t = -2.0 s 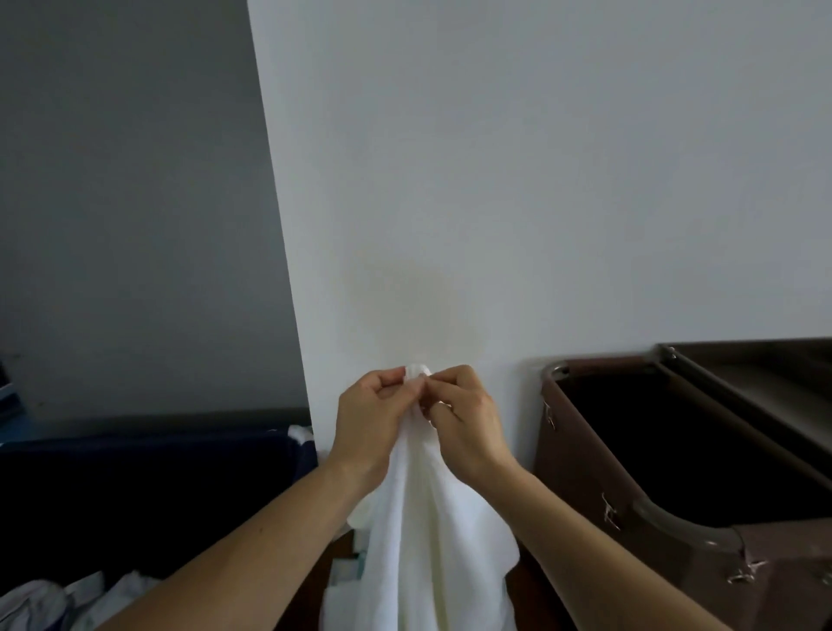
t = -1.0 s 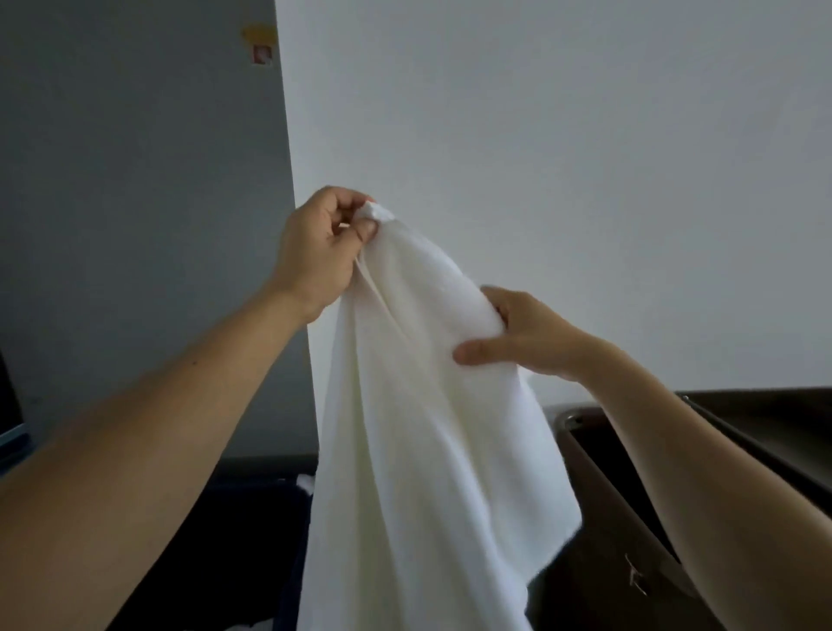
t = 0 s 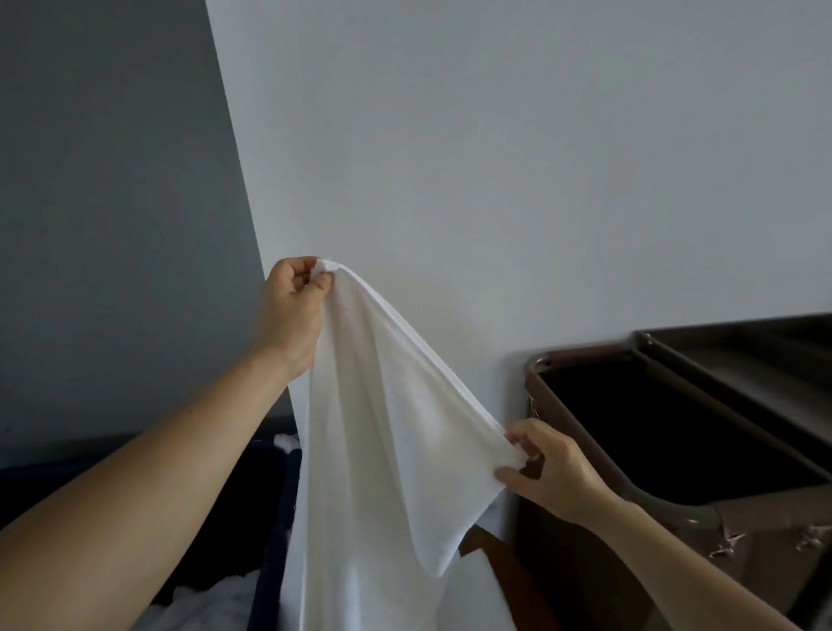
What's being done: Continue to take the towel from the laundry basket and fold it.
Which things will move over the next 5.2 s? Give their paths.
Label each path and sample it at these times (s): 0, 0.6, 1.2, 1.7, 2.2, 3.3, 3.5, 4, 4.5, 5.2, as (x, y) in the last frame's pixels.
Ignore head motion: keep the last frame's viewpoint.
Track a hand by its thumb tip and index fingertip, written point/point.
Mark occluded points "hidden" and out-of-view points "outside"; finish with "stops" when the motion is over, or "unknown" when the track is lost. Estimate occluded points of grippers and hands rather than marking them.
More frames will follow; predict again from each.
white towel: (390, 468) (387, 412) (356, 459) (368, 471) (374, 383) (404, 381) (400, 328) (403, 565) outside outside
left hand: (325, 271)/(320, 264) (204, 230)/(202, 225) (206, 301)/(214, 300) (236, 332)/(253, 340) (176, 192)/(187, 212) (235, 219)/(242, 227) (213, 180)/(219, 188) (147, 470)/(166, 474) outside outside
right hand: (494, 471)/(496, 444) (512, 246)/(532, 234) (502, 294)/(507, 305) (495, 338)/(500, 331) (490, 172)/(507, 178) (496, 207)/(511, 212) (514, 176)/(531, 181) (552, 386)/(569, 386) outside outside

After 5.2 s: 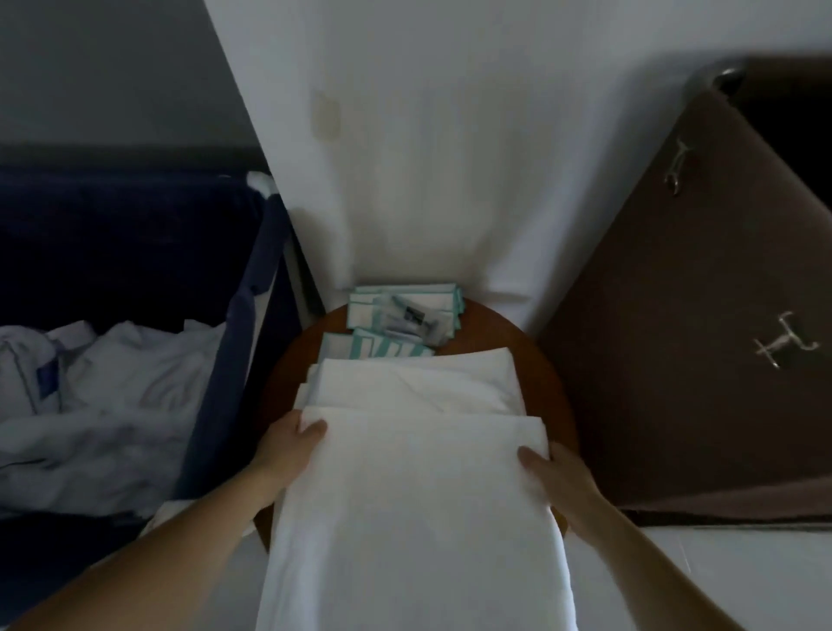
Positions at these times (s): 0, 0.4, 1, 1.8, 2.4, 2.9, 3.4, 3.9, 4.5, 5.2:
white towel: (422, 520) (420, 516) (418, 512) (419, 515) (418, 521) (416, 508) (414, 505) (424, 485) (420, 478) (434, 351)
left hand: (322, 418)/(324, 417) (323, 409)/(330, 403) (326, 405)/(332, 402) (330, 403)/(326, 400) (326, 399)/(324, 397) (315, 386)/(322, 386) (327, 380)/(308, 375) (309, 539)/(280, 532) (308, 552)/(281, 559) (269, 392)/(270, 379)
right hand: (518, 449)/(523, 456) (514, 438)/(515, 428) (509, 384)/(491, 362) (496, 398)/(491, 393) (513, 352)/(522, 345) (520, 408)/(520, 408) (513, 390)/(525, 396) (525, 540)/(543, 551) (516, 561)/(547, 569) (565, 341)/(586, 347)

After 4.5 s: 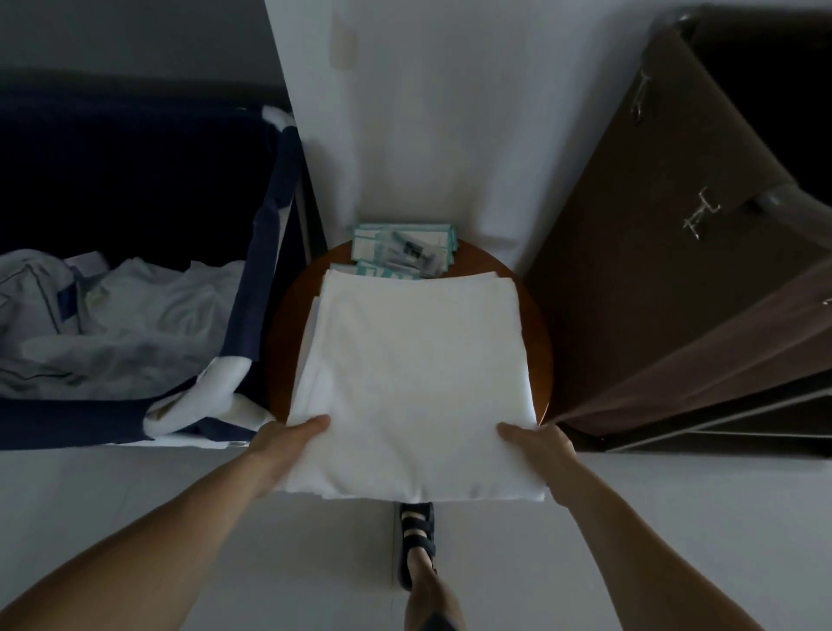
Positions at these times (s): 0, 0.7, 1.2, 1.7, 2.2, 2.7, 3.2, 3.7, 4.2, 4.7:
white towel: (416, 386) (433, 267) (426, 368) (424, 378) (424, 383) (468, 316) stops
white towel: (156, 325) (156, 325) (156, 325) (156, 325) (156, 325) (156, 325) (156, 325) (156, 325) (132, 275) (56, 246)
left hand: (328, 416)/(302, 430) (307, 257)/(304, 255) (322, 412)/(313, 414) (316, 430)/(314, 437) (386, 382)/(370, 345) (314, 243)/(289, 209) (97, 260)/(76, 240) (124, 313)/(123, 302) (131, 304)/(118, 250) (30, 229)/(19, 181)
right hand: (498, 424)/(523, 437) (544, 220)/(560, 228) (521, 382)/(532, 387) (516, 391)/(536, 382) (438, 385)/(449, 347) (343, 261)/(354, 226) (150, 267)/(153, 220) (164, 352)/(172, 313) (142, 279)/(163, 264) (151, 209)/(153, 203)

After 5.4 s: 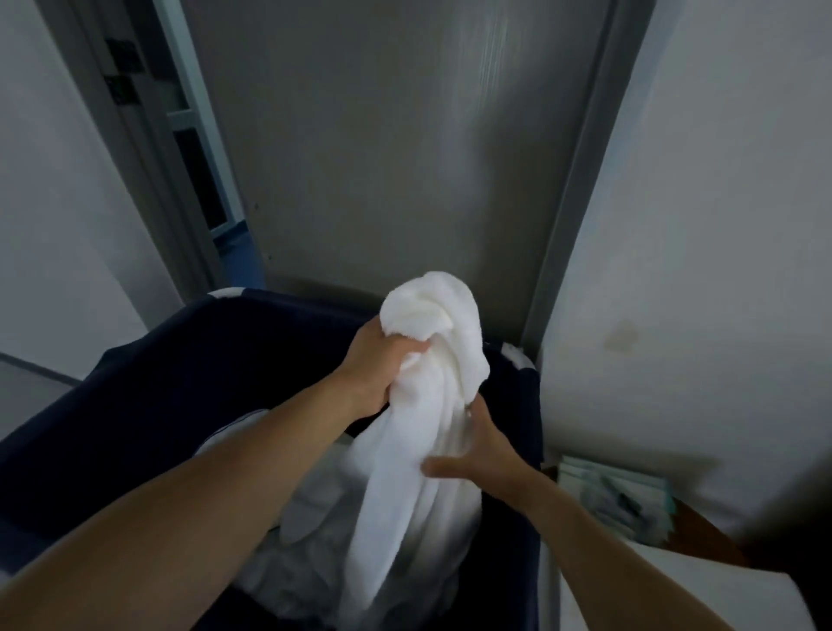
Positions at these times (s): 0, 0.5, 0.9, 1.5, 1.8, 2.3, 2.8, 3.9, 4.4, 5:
white towel: (416, 436) (452, 502) (644, 453) hidden outside outside outside outside outside outside
left hand: (431, 340)/(432, 322) (422, 377)/(349, 328) (632, 396)/(584, 290) outside outside outside outside outside outside outside
right hand: (415, 467)/(447, 381) (457, 396)/(456, 349) (720, 111)/(686, 127) unknown

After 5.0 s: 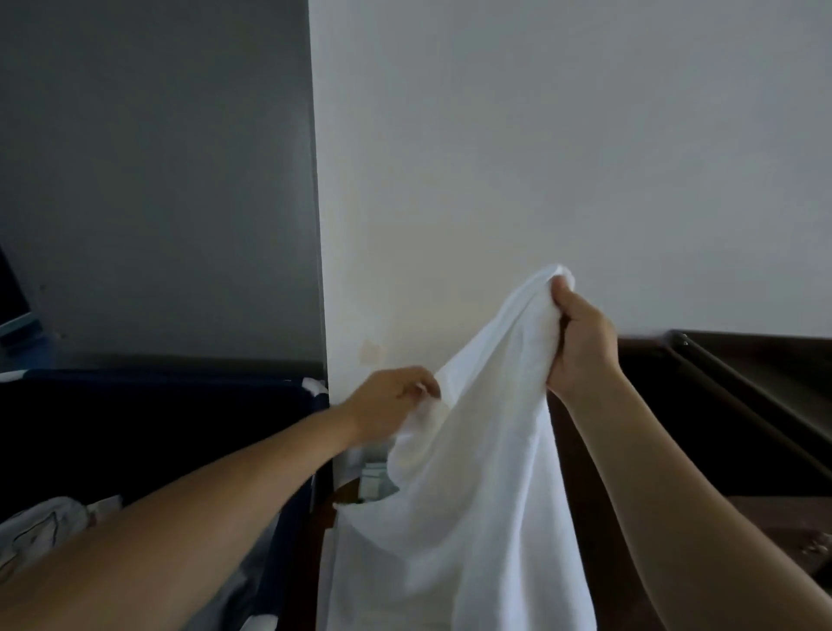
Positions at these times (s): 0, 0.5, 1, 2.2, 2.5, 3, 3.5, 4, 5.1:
white towel: (481, 488) (497, 488) (447, 516) (441, 519) (467, 501) (427, 505) (436, 520) (445, 514) (444, 450)
left hand: (415, 389)/(439, 397) (455, 440)/(441, 450) (455, 368)/(442, 384) (452, 422)/(441, 421) (472, 454)/(464, 428) (439, 370)/(441, 390) (391, 391)/(421, 379) (429, 387)/(433, 377) (436, 237)/(436, 241)
right hand: (544, 280)/(526, 295) (559, 280)/(546, 303) (448, 393)/(444, 363) (473, 393)/(477, 398) (488, 335)/(505, 364) (451, 429)/(443, 366) (440, 384)/(451, 389) (446, 383)/(465, 390) (469, 290)/(455, 319)

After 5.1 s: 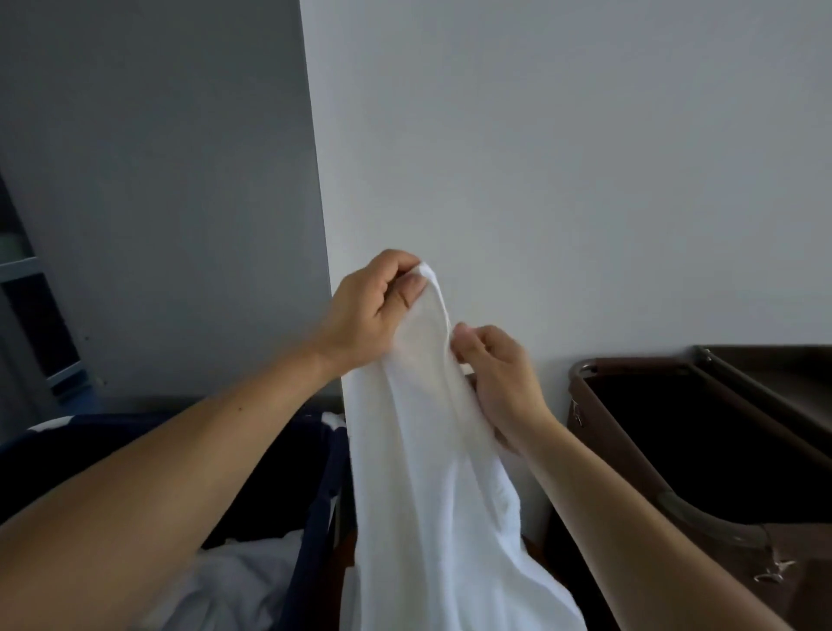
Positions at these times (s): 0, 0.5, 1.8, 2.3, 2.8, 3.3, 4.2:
white towel: (435, 481) (409, 453) (426, 466) (442, 477) (459, 526) (445, 380) (441, 489)
left hand: (417, 276)/(419, 279) (415, 245)/(418, 251) (329, 213)/(330, 224) (292, 242)/(296, 248) (475, 382)/(466, 381) (418, 171)/(416, 201) (372, 346)/(365, 367)
right hand: (452, 323)/(444, 351) (470, 368)/(473, 380) (551, 459)/(546, 470) (573, 403)/(576, 398) (466, 377)/(470, 375) (594, 335)/(590, 346) (585, 439)/(569, 451)

